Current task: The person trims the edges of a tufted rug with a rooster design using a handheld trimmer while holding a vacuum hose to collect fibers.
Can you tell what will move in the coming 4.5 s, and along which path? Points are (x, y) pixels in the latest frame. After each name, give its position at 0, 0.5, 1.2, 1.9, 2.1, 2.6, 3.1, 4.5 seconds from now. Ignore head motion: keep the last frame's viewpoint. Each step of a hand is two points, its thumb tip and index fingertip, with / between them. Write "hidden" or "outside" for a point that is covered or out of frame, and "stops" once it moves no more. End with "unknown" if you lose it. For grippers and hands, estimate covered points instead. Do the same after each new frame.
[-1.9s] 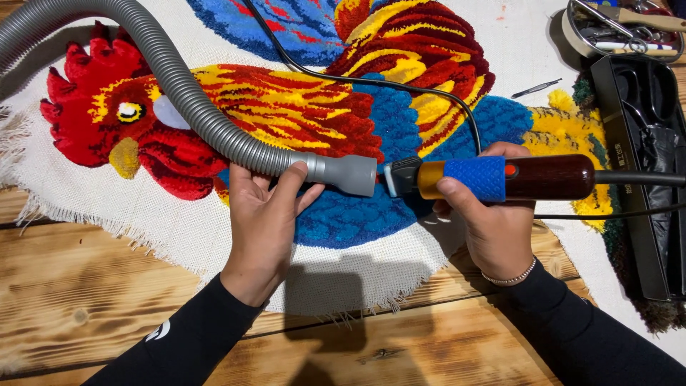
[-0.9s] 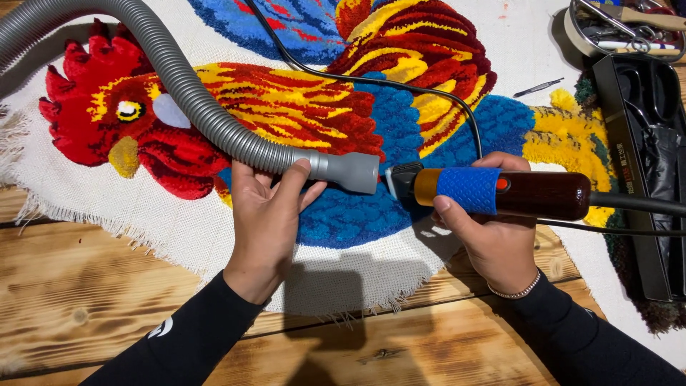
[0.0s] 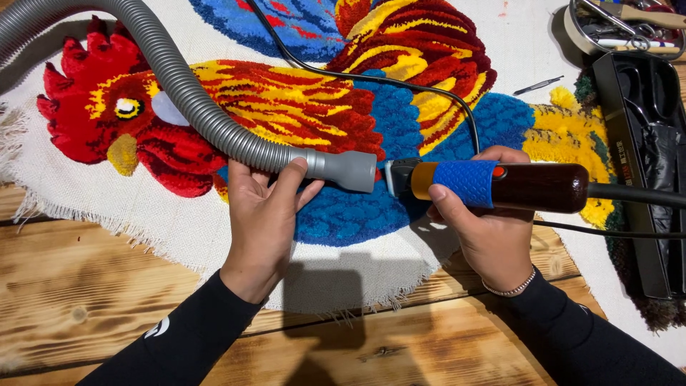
gray ribbed vacuum hose: (196, 106) (195, 106) (194, 107) (191, 106) (190, 105) (210, 101) stops
maroon electric trimmer with blue grip: (485, 183) (483, 183) (481, 176) (480, 174) (477, 171) (532, 153) (519, 127) (452, 108)
left hand: (301, 162)/(278, 138) (301, 163)/(280, 140) (299, 163)/(277, 142) (296, 163)/(275, 140) (296, 162)/(272, 140) (330, 166)/(307, 145) (329, 164)/(306, 146) (321, 163)/(300, 139)
right hand: (437, 192)/(477, 163) (435, 189)/(475, 162) (432, 182)/(473, 158) (431, 180)/(472, 155) (428, 177)/(468, 151) (485, 155)/(523, 131) (482, 139)/(488, 135) (427, 127)/(428, 130)

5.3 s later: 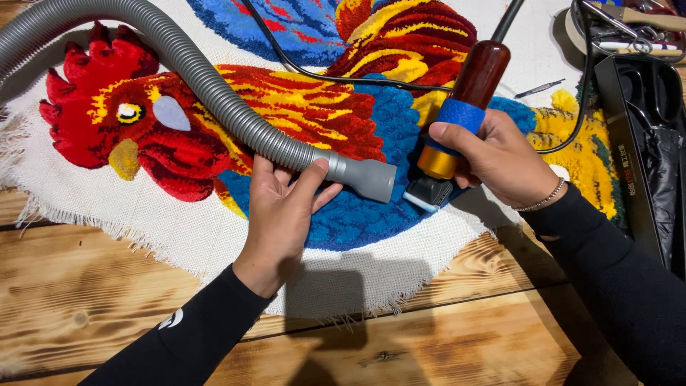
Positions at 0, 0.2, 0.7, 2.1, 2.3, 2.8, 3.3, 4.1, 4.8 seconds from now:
maroon electric trimmer with blue grip: (462, 120) (470, 119) (478, 134) (478, 144) (492, 142) (486, 154) (531, 162) (496, 226) (488, 241)
left hand: (321, 163)/(303, 141) (322, 163)/(304, 142) (320, 163)/(304, 143) (323, 163)/(306, 141) (322, 163)/(306, 140) (322, 163)/(305, 141) (336, 169)/(319, 154) (327, 160)/(305, 140) (327, 160)/(307, 142)
right hand: (438, 130)/(433, 137) (437, 135)/(434, 135) (448, 143)/(441, 152) (446, 151)/(439, 162) (459, 148)/(452, 151) (448, 164)/(454, 161) (503, 162)/(502, 159) (441, 228)/(495, 198) (433, 235)/(491, 206)

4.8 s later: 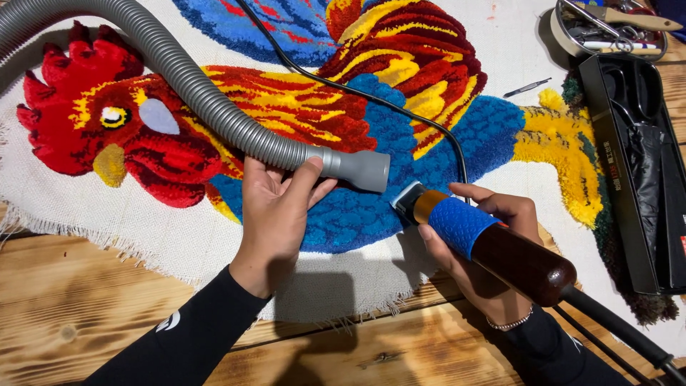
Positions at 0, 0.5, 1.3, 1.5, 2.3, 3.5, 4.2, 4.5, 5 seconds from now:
maroon electric trimmer with blue grip: (479, 239) (473, 240) (479, 238) (479, 239) (484, 235) (478, 229) (483, 219) (482, 217) (475, 212)
left hand: (315, 161)/(294, 143) (315, 160)/(296, 144) (314, 160)/(294, 143) (313, 159)/(292, 143) (311, 159)/(291, 139) (309, 159)/(290, 140) (303, 155)/(285, 139) stops
right hand: (424, 234)/(481, 204) (417, 236)/(473, 211) (426, 236)/(480, 203) (427, 241)/(478, 206) (435, 243)/(479, 201) (431, 241)/(468, 196) (437, 234)/(473, 189) (435, 232)/(470, 187) (427, 227)/(461, 182)

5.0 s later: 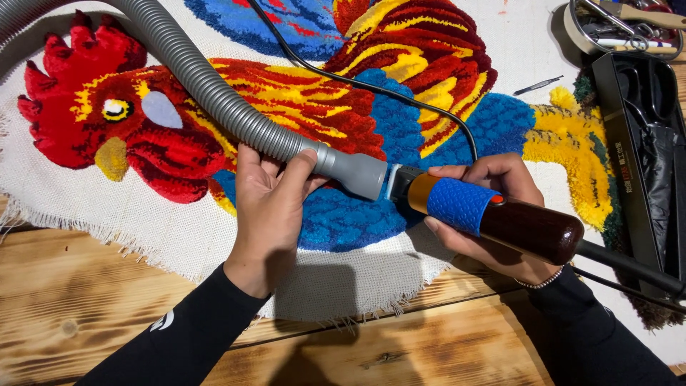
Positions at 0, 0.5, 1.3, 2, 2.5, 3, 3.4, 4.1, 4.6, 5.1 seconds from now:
maroon electric trimmer with blue grip: (481, 211) (523, 184) (492, 185) (483, 177) (485, 172) (475, 170) (508, 190) (481, 205) (485, 201) (486, 195)
right hand: (432, 226)/(468, 181) (472, 208)/(504, 161) (457, 201)/(466, 193) (451, 193)/(458, 186) (453, 191)/(464, 183) (449, 189)/(454, 178) (455, 209)/(494, 164) (431, 221)/(466, 174) (436, 218)/(471, 170) (438, 214)/(473, 166)

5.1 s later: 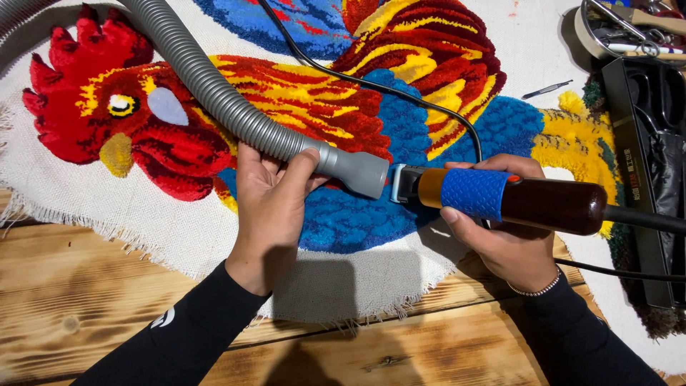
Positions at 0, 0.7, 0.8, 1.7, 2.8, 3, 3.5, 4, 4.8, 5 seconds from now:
gray ribbed vacuum hose: (214, 92) (221, 93) (224, 93) (202, 91) (200, 102) stops
maroon electric trimmer with blue grip: (494, 196) (537, 182) (545, 185) (558, 145) (498, 129) (496, 130) (494, 128) (489, 132) (491, 139) (491, 141)
left hand: (309, 150)/(291, 135) (328, 159)/(309, 142) (332, 162)/(311, 142) (330, 161)/(304, 143) (312, 158)/(287, 134) stops
right hand: (444, 215)/(482, 167) (484, 195)/(526, 155) (491, 199)/(533, 160) (518, 163)/(533, 132) (478, 172)/(475, 120) (477, 171)/(470, 121) (477, 167)/(468, 119) (476, 172)/(463, 123) (471, 179)/(468, 131) (472, 179)/(467, 132)

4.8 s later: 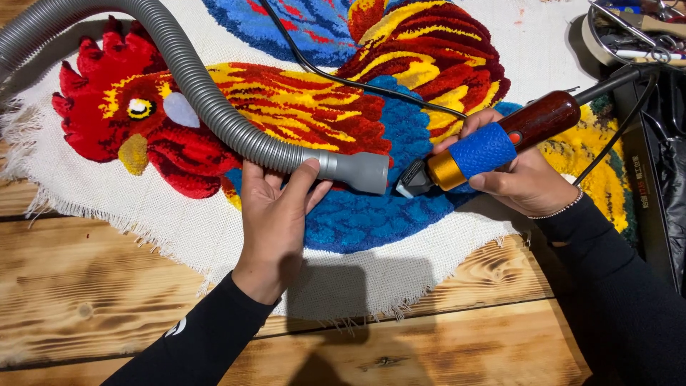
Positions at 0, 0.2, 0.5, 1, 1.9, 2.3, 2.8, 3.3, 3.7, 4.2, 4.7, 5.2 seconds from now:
gray ribbed vacuum hose: (210, 107) (210, 107) (210, 107) (212, 106) (210, 106) (209, 108) (210, 108) (209, 110) (210, 108) (238, 109) (230, 98) (239, 92)
maroon electric trimmer with blue grip: (490, 146) (489, 148) (488, 153) (496, 161) (494, 174) (502, 179) (496, 192) (497, 196) (495, 198) (562, 169) (571, 172) (536, 204)
left hand: (311, 163)/(292, 141) (313, 162)/(293, 142) (313, 163)/(293, 140) (315, 162)/(293, 143) (313, 162)/(292, 142) (311, 163)/(291, 143) (312, 163)/(293, 144) (309, 163)/(290, 144) (311, 162)/(291, 141) (354, 187)/(331, 161) (337, 158)/(311, 139) (347, 162)/(321, 136)
right hand: (470, 185)/(468, 138) (471, 185)/(466, 139) (467, 191)/(465, 143) (466, 196)/(477, 146) (462, 204)/(478, 159) (463, 204)/(489, 158) (453, 214)/(482, 171) (452, 216)/(485, 174) (450, 217)/(483, 176) (537, 169)/(531, 169) (541, 170)/(547, 155) (494, 207)/(519, 189)

